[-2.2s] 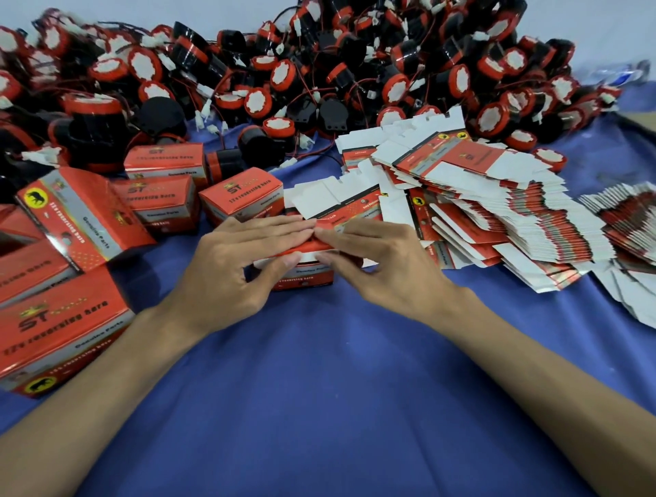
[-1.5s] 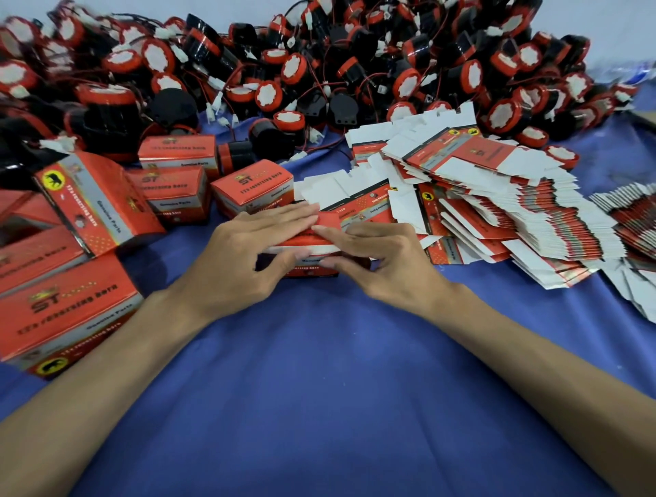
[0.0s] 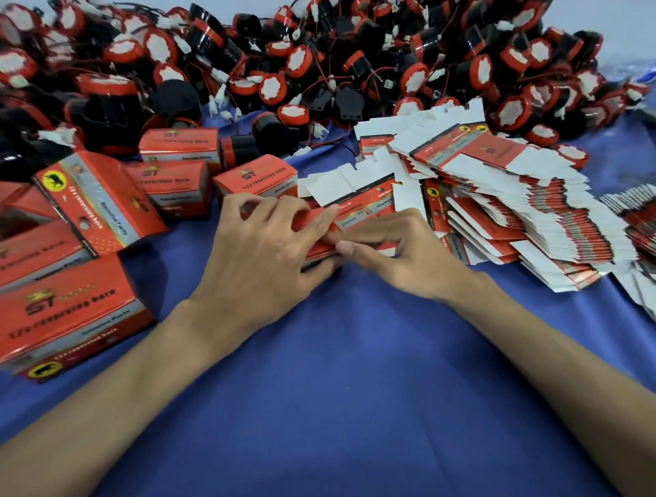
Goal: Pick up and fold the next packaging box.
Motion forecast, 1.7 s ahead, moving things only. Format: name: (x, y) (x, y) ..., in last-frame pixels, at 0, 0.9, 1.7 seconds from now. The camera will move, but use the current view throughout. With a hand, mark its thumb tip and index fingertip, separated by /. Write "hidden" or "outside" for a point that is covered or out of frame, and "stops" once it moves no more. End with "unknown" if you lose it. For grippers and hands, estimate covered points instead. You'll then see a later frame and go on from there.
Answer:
red packaging box: (311, 238) (187, 237) (187, 237)
red packaging box: (355, 200) (369, 170) (336, 264)
left hand: (331, 246)/(322, 208) (304, 211)/(288, 164) (328, 268)/(332, 217)
right hand: (340, 236)/(329, 234) (454, 143)/(442, 135) (328, 244)/(331, 172)

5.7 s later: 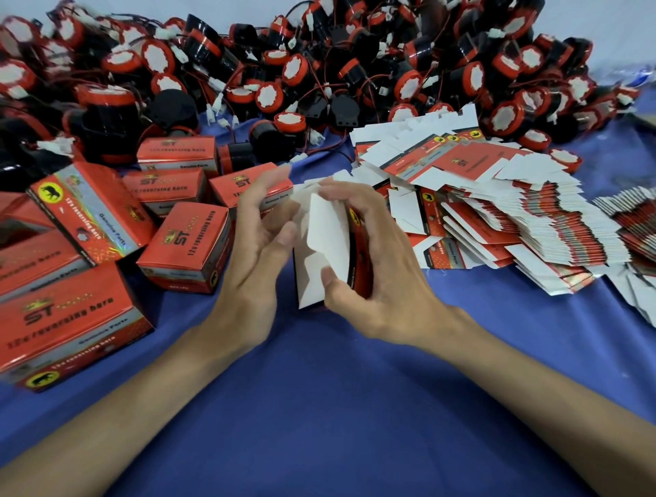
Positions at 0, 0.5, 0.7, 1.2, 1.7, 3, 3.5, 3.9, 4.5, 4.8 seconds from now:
red packaging box: (333, 246) (335, 251) (334, 252) (331, 260) (334, 274) (336, 244) (335, 244) (338, 241) (300, 239) (296, 227)
left hand: (301, 219)/(295, 172) (332, 233)/(342, 244) (335, 239)/(343, 231) (284, 204)/(339, 213) (321, 301)/(362, 247) (330, 252)/(333, 196) (333, 247)/(325, 195) (336, 241)/(326, 195) (342, 251)/(294, 182) (326, 235)/(283, 189)
right hand: (322, 265)/(322, 190) (329, 243)/(319, 179) (324, 241)/(311, 190) (301, 262)/(298, 229) unknown

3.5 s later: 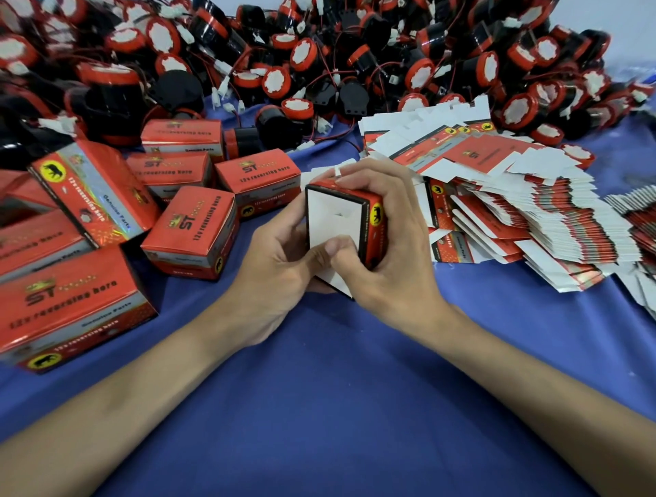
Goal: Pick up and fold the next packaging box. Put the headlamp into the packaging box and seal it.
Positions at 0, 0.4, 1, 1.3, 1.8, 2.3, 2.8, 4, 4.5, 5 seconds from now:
red packaging box: (343, 234) (347, 230) (308, 228) (305, 214) (285, 202) (289, 196) (311, 240) (310, 247) (310, 245) (308, 239)
black and red headlamp: (278, 127) (278, 127) (278, 127) (278, 127) (276, 126) (350, 83) (326, 190) (301, 237) (296, 232) hidden
left hand: (342, 236)/(334, 183) (345, 230)/(336, 182) (351, 240)/(303, 168) (335, 224)/(293, 175) (282, 234)/(244, 179) (308, 225)/(270, 194) (321, 266)/(302, 208) (330, 241)/(312, 196) (330, 243)/(321, 208) (320, 245)/(310, 196)
right hand: (338, 233)/(344, 181) (342, 228)/(351, 179) (362, 236)/(330, 170) (376, 174)/(359, 176) (287, 128)/(287, 127) (369, 91)/(372, 95) (361, 199)/(367, 200) (384, 196)/(368, 181) (311, 210)/(298, 208) (314, 230)/(307, 226)

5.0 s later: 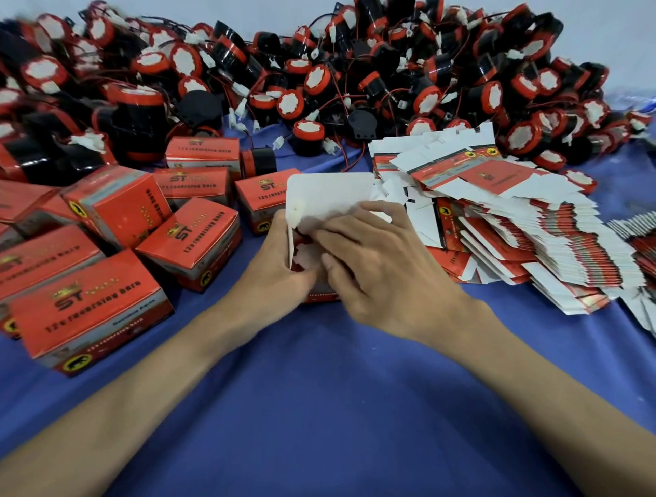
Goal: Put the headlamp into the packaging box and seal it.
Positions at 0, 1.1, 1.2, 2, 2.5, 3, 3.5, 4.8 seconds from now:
red packaging box: (323, 256) (323, 263) (323, 261) (325, 262) (339, 268) (341, 268) (343, 269) (341, 262)
left hand: (334, 263)/(326, 215) (324, 261)/(330, 219) (322, 256)/(329, 220) (312, 237)/(324, 231) (340, 254)/(329, 224) (346, 259)/(339, 224) (353, 264)/(345, 224) (330, 260)/(353, 233)
right hand: (330, 249)/(322, 244) (291, 274)/(322, 261) (296, 269)/(323, 257) (312, 254)/(328, 220) (423, 178)/(440, 185) (364, 201)/(363, 194) (355, 220)/(347, 219) (318, 263)/(310, 258)

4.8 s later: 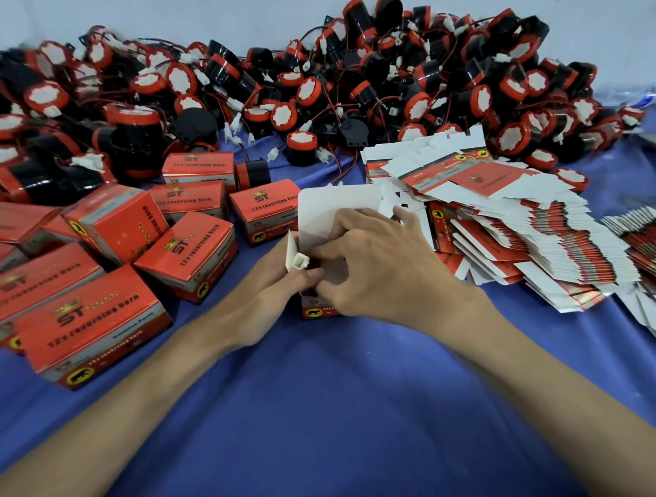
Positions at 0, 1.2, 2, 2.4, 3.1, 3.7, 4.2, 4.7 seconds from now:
red packaging box: (333, 268) (338, 269) (332, 278) (315, 278) (314, 279) (320, 267) (322, 267) (325, 264)
left hand: (322, 267)/(344, 240) (338, 292)/(343, 246) (327, 263)/(329, 220) (306, 245)/(317, 222) (304, 247)/(314, 242) (319, 254)/(323, 215) (317, 267)/(321, 226) (316, 265)/(313, 228)
right hand: (311, 270)/(303, 266) (315, 277)/(319, 282) (378, 237)/(373, 233) (349, 255)/(347, 254) (346, 232)/(322, 231) (341, 256)/(329, 229) (333, 266)/(323, 241) (346, 266)/(327, 236)

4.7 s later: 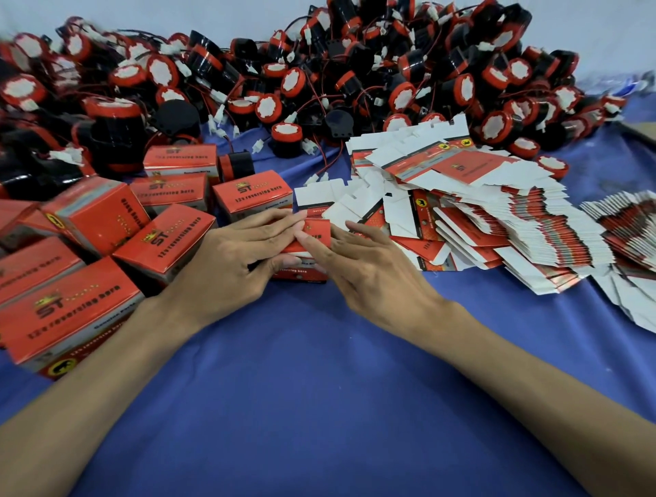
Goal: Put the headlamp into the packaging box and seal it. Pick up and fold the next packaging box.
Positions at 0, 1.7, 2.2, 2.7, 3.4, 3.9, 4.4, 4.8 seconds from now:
red packaging box: (303, 250) (241, 226) stops
flat red and white box blank: (384, 217) (384, 217) (393, 222) (383, 223) (329, 258) (336, 244) (338, 205) (322, 201)
flat red and white box blank: (451, 165) (445, 161) (457, 154) (468, 147) (414, 167) stops
left hand: (298, 254)/(296, 217) (320, 266)/(326, 268) (343, 281)/(339, 223) (347, 289)/(352, 236) (337, 282)/(319, 213) (360, 313)/(325, 201) (319, 249)/(350, 259) (301, 242)/(317, 204)
right hand: (329, 254)/(308, 225) (445, 194)/(431, 186) unknown

